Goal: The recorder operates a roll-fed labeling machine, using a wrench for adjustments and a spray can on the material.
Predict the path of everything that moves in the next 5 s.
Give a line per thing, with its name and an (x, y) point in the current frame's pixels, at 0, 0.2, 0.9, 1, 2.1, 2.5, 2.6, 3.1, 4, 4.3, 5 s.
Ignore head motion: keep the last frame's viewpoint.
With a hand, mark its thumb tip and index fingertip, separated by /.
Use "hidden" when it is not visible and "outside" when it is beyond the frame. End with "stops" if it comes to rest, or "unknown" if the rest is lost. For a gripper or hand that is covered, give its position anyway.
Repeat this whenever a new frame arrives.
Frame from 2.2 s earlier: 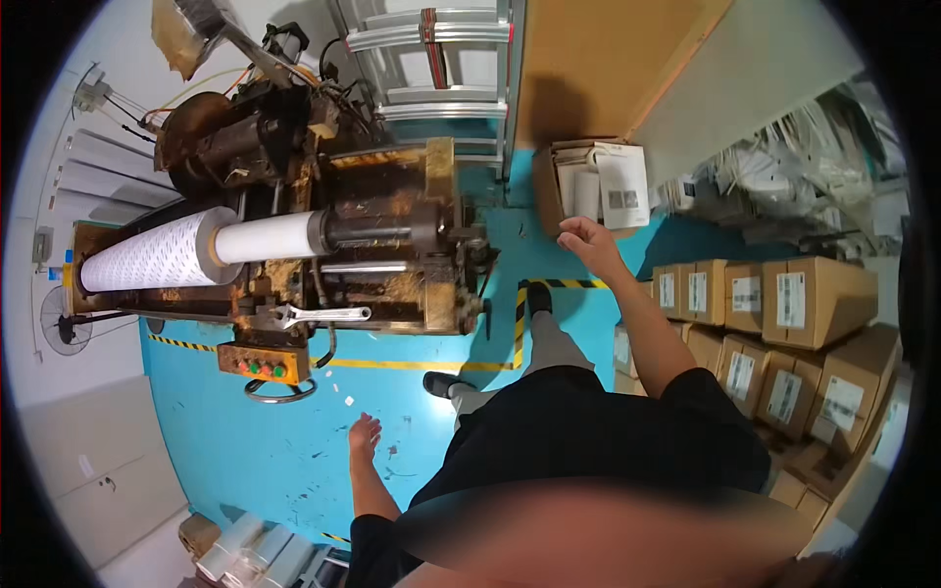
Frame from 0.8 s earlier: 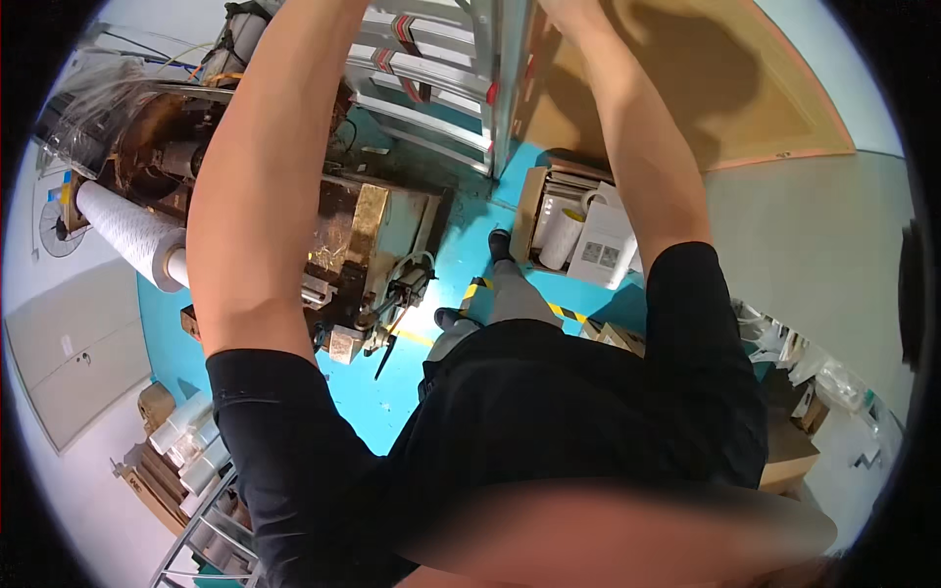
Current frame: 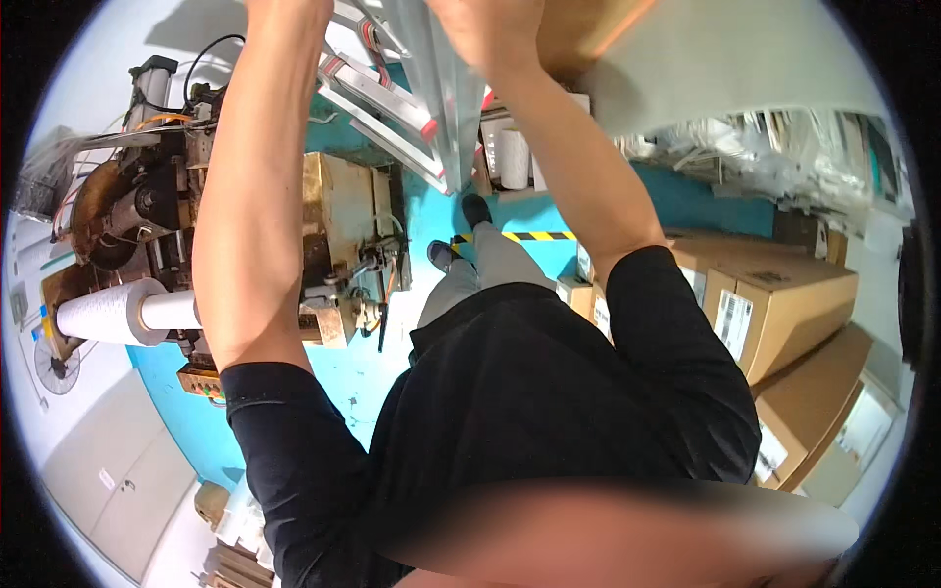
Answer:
aluminium folding ladder: (404, 66) (437, 80) (566, 154) (587, 154) (646, 54) (629, 61) (619, 69) (642, 126) (666, 101) (680, 99) (667, 117)
left hand: outside outside (786, 247)/(767, 171) (793, 260)/(777, 174) (665, 95)/(655, 35) outside outside (483, 96)/(500, 72) (524, 77)/(524, 54) (565, 75)/(535, 35) (544, 93)/(529, 61)
right hand: outside (459, 25)/outside (806, 215)/(781, 168) (809, 219)/(793, 172) (749, 157)/(785, 143) (751, 146)/(783, 125) (750, 133)/(783, 113) (765, 156)/(794, 145) (773, 173)/(801, 157) (773, 173)/(803, 154) (771, 171)/(790, 149)

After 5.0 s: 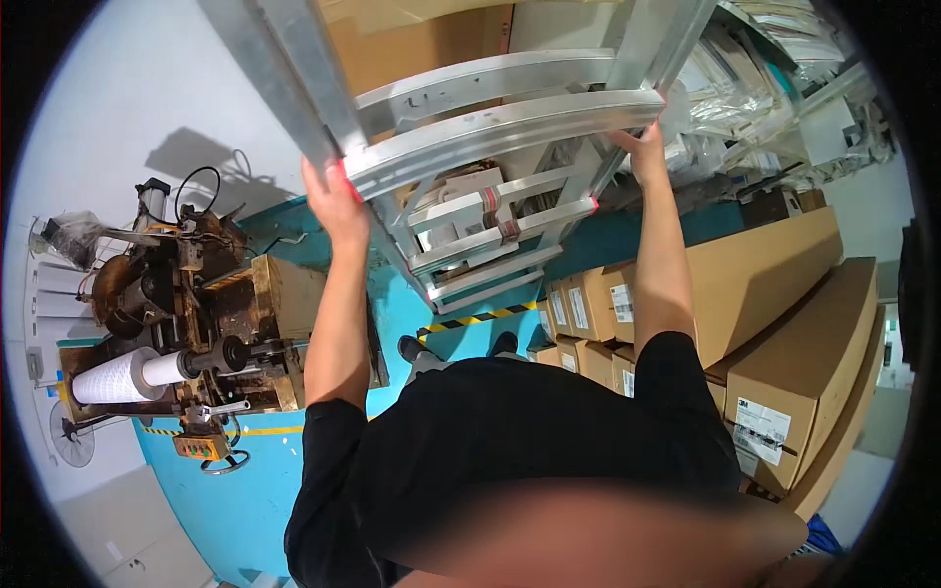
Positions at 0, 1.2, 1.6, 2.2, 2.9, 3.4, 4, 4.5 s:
aluminium folding ladder: (493, 140) (442, 55) (448, 164) (430, 170) stops
large metal handwheel: (225, 463) (225, 463) (225, 463) (225, 463) (225, 463) (244, 452) (253, 462) (251, 464)
left hand: (320, 161)/(318, 146) (314, 68)/(306, 63) (320, 67)/(324, 63) (466, 343)/(466, 329) (208, 458)/(217, 456) (230, 445)/(236, 447) (245, 466)/(252, 461) (240, 461)/(251, 468)
right hand: (606, 128)/(625, 98) (552, 370)/(567, 359) (541, 395)/(552, 385) (531, 354)/(537, 338) (340, 404)/(336, 387) (322, 445)/(323, 429) (241, 434)/(239, 419) (205, 421)/(201, 407)

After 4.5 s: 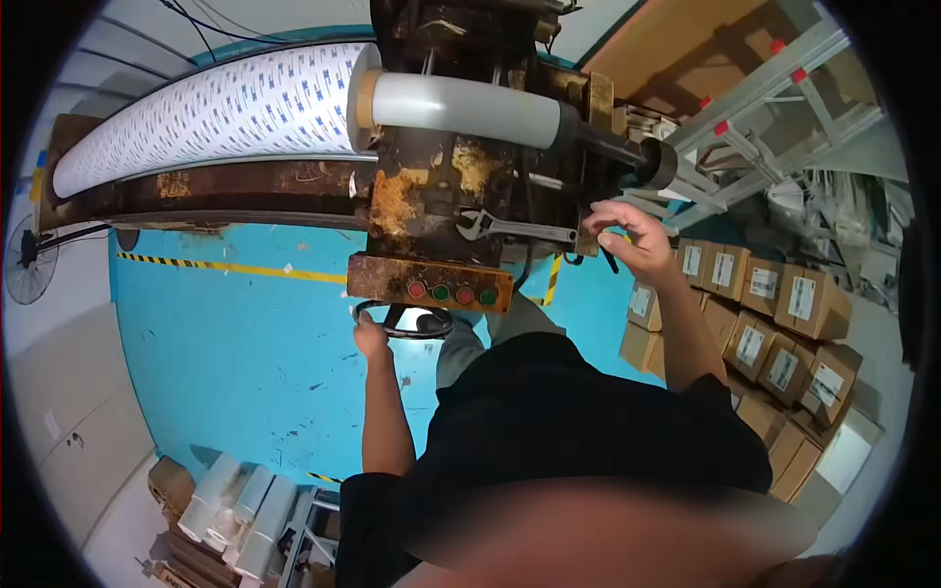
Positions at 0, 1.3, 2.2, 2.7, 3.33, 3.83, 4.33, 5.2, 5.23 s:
large metal handwheel: (403, 320) (405, 323) (404, 343) (407, 346) (408, 349) (408, 352) (408, 361) (408, 340) (408, 340)
left hand: (363, 312)/(372, 325) (376, 322)/(387, 318) (396, 344)/(407, 350) (421, 347)/(435, 353) (425, 350)/(438, 357) (425, 350)/(439, 358) (426, 361)/(440, 368) (388, 377)/(387, 380) (369, 371)/(370, 375)
right hand: (604, 240)/(595, 214) outside/(601, 3) outside/(563, 0) outside/(567, 3) outside outside outside outside outside

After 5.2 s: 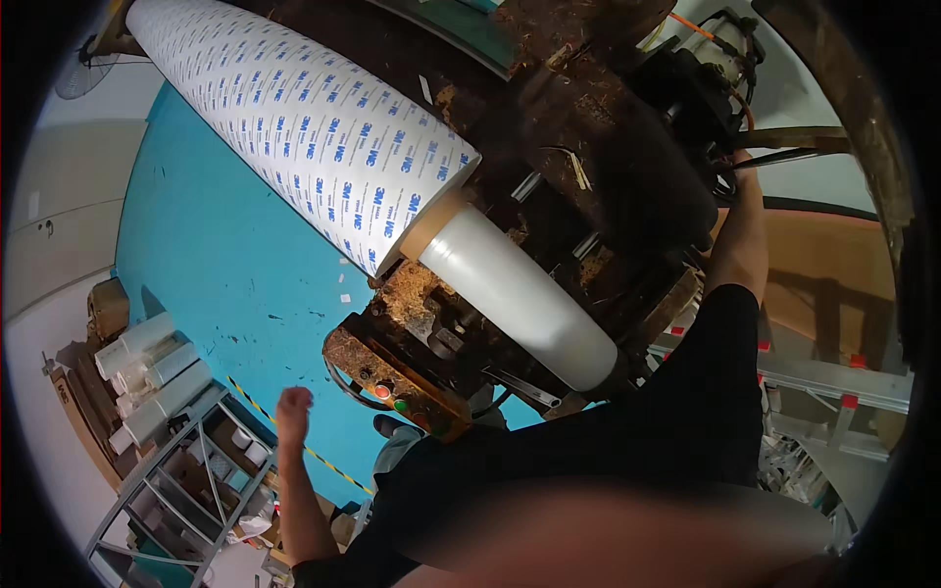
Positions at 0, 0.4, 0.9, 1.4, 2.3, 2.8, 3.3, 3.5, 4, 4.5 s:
white 3M tape roll with blue print: (301, 121) (301, 121) (293, 143) (298, 124) stops
left hand: (309, 396)/(309, 396) (293, 306)/(282, 292) (389, 294)/(366, 250) (324, 376)/(307, 379) (337, 378)/(355, 384) stops
right hand: (726, 124)/(718, 115) (720, 124)/(713, 119) (714, 254)/(710, 257) (706, 127)/(697, 127) (722, 133)/(715, 128) (720, 126)/(718, 109) (722, 106)/(725, 86) (714, 105)/(719, 86) (721, 125)/(716, 109) (723, 124)/(724, 113)

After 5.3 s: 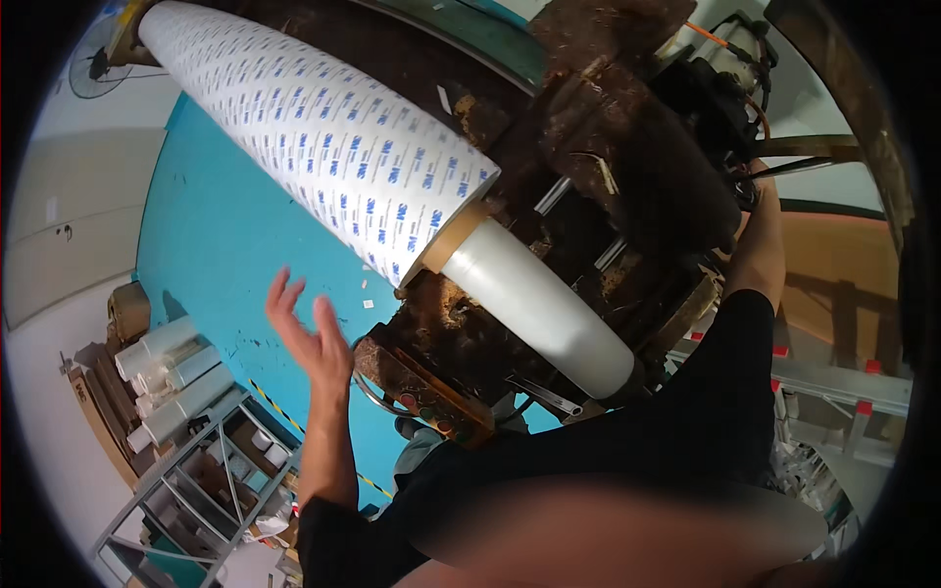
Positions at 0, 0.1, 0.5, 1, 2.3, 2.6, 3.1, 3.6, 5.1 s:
large metal handwheel: (382, 400) (382, 400) (382, 400) (382, 400) (370, 379) (370, 381) (371, 382) (379, 372) (383, 396)
small black crank wheel: (744, 187) (748, 194) (748, 186) (747, 183) (746, 185) (746, 186) (747, 188) (774, 196) (752, 191)
left hand: (325, 300)/(303, 283) (389, 238)/(365, 204) (423, 248)/(379, 196) (349, 388)/(338, 385) (384, 391)/(382, 395) (387, 392)/(381, 394) (388, 392)/(379, 394) (399, 382)/(390, 382) (347, 357)/(326, 348)
right hand: (758, 157)/(753, 162) (747, 151)/(743, 157) (736, 155)/(739, 165) (726, 141)/(723, 149) (730, 141)/(724, 140) (732, 138)/(727, 135) (736, 134)/(730, 130) (773, 145)/(765, 131) (759, 165)/(754, 174)

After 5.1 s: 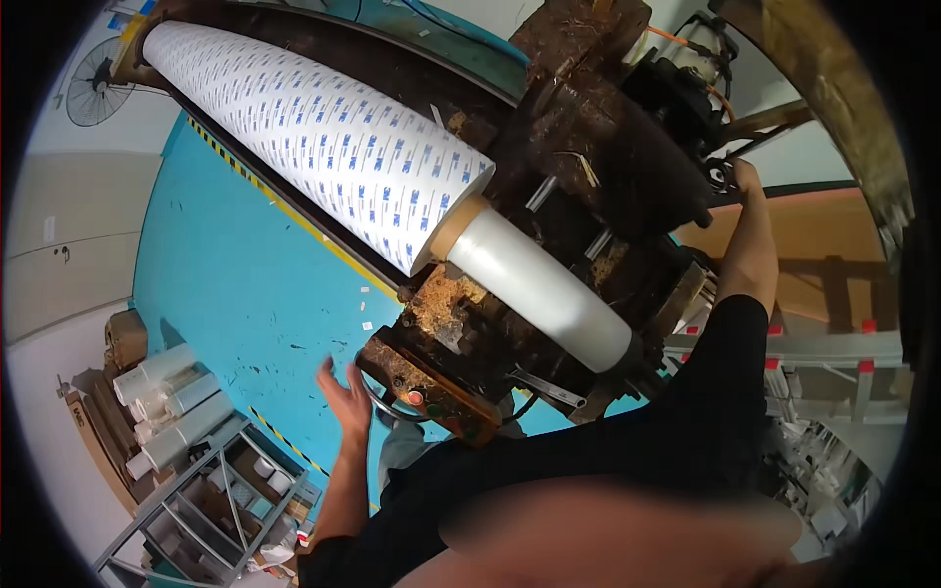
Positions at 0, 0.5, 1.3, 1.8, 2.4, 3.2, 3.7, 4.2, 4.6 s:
silver adjustable wrench: (548, 388) (548, 388) (548, 388) (548, 388) (540, 371) (593, 360) (522, 379) (580, 374) (588, 368)
large metal handwheel: (393, 403) (393, 403) (394, 386) stops
white 3M tape roll with blue print: (321, 140) (292, 124) (305, 135) stops
left hand: (350, 366)/(330, 359) (431, 220)/(408, 166) (392, 387)/(399, 392) (395, 385)/(400, 382) (367, 379)/(365, 355) (380, 385)/(385, 368) stops
right hand: (726, 152)/(723, 161) (787, 243)/(782, 246) (740, 219)/(736, 215) (766, 275)/(765, 263) (552, 381)/(554, 363) (575, 354)/(584, 341) (517, 360)/(530, 361) (568, 354)/(574, 348) (560, 352)/(585, 351)

